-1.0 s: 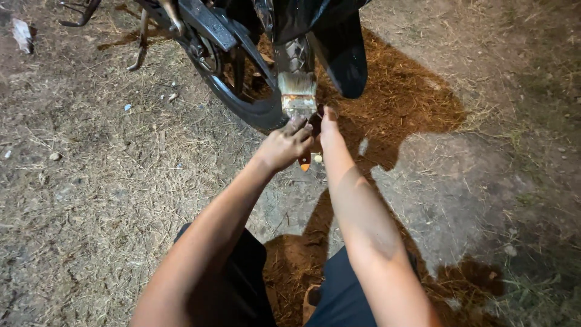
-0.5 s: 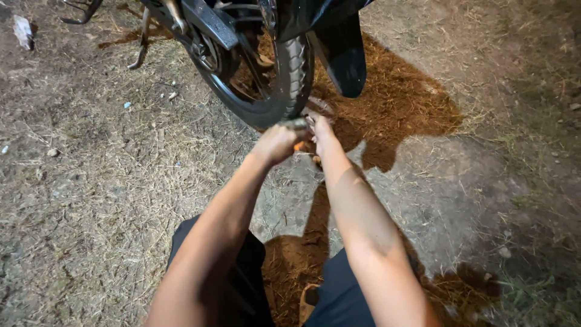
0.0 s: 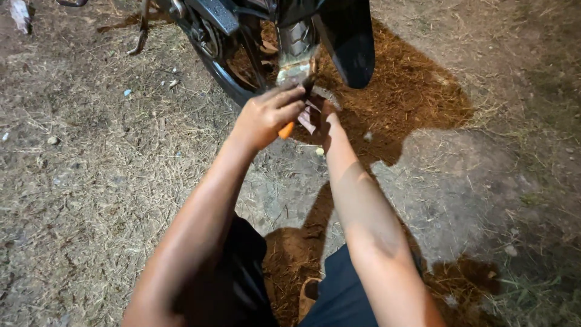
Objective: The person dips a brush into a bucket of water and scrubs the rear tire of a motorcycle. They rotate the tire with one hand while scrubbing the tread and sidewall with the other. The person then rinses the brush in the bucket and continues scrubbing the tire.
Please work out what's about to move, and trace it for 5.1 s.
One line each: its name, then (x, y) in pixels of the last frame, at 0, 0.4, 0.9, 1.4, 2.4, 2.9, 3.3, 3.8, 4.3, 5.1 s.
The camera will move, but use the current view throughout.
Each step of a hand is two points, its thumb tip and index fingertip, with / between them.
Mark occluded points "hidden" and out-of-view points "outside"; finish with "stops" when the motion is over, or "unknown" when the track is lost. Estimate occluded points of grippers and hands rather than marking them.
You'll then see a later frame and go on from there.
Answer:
paintbrush with orange-tipped handle: (294, 86) (295, 125) (295, 105) (292, 113) (264, 77) (265, 122) (227, 53) (272, 72) (297, 112) (285, 74)
black motorcycle rear wheel: (258, 53) (258, 61) (257, 63) (257, 65) (260, 59) (263, 56) (266, 61) (255, 58) (259, 61) (259, 57)
left hand: (292, 111)/(298, 104) (299, 144)/(308, 142) (292, 126)/(303, 119) (296, 135)/(304, 130) (251, 91)/(256, 88) (269, 124)/(276, 125) (227, 67)/(229, 61) (280, 95)/(285, 72) (291, 129)/(305, 111) (283, 104)/(294, 93)
right hand: (322, 96)/(307, 95) (318, 95)/(309, 99) (321, 95)/(305, 94) (320, 98)/(306, 102) (319, 95)/(308, 94) (321, 92)/(315, 97) (321, 91)/(312, 95) (316, 72)/(315, 70) (319, 55)/(325, 41) (317, 63)/(323, 51)

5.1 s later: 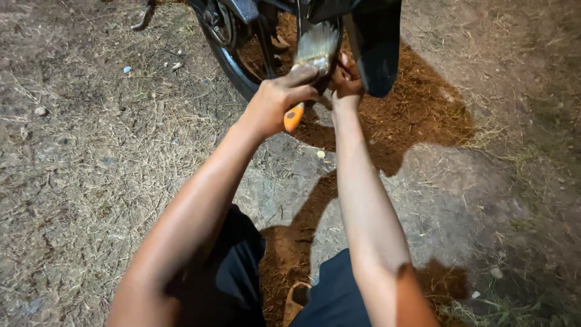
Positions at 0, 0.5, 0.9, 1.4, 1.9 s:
paintbrush with orange-tipped handle: (309, 73) (290, 117) (296, 78) (309, 100) (302, 126)
left hand: (302, 104)/(315, 94) (285, 123)/(292, 121) (288, 94)/(296, 84) (309, 129)/(313, 122) (293, 134)/(313, 129)
right hand: (334, 63)/(342, 51) (336, 61)/(335, 63) (338, 48)/(337, 51) (348, 43)/(352, 34) (342, 66)/(344, 39)

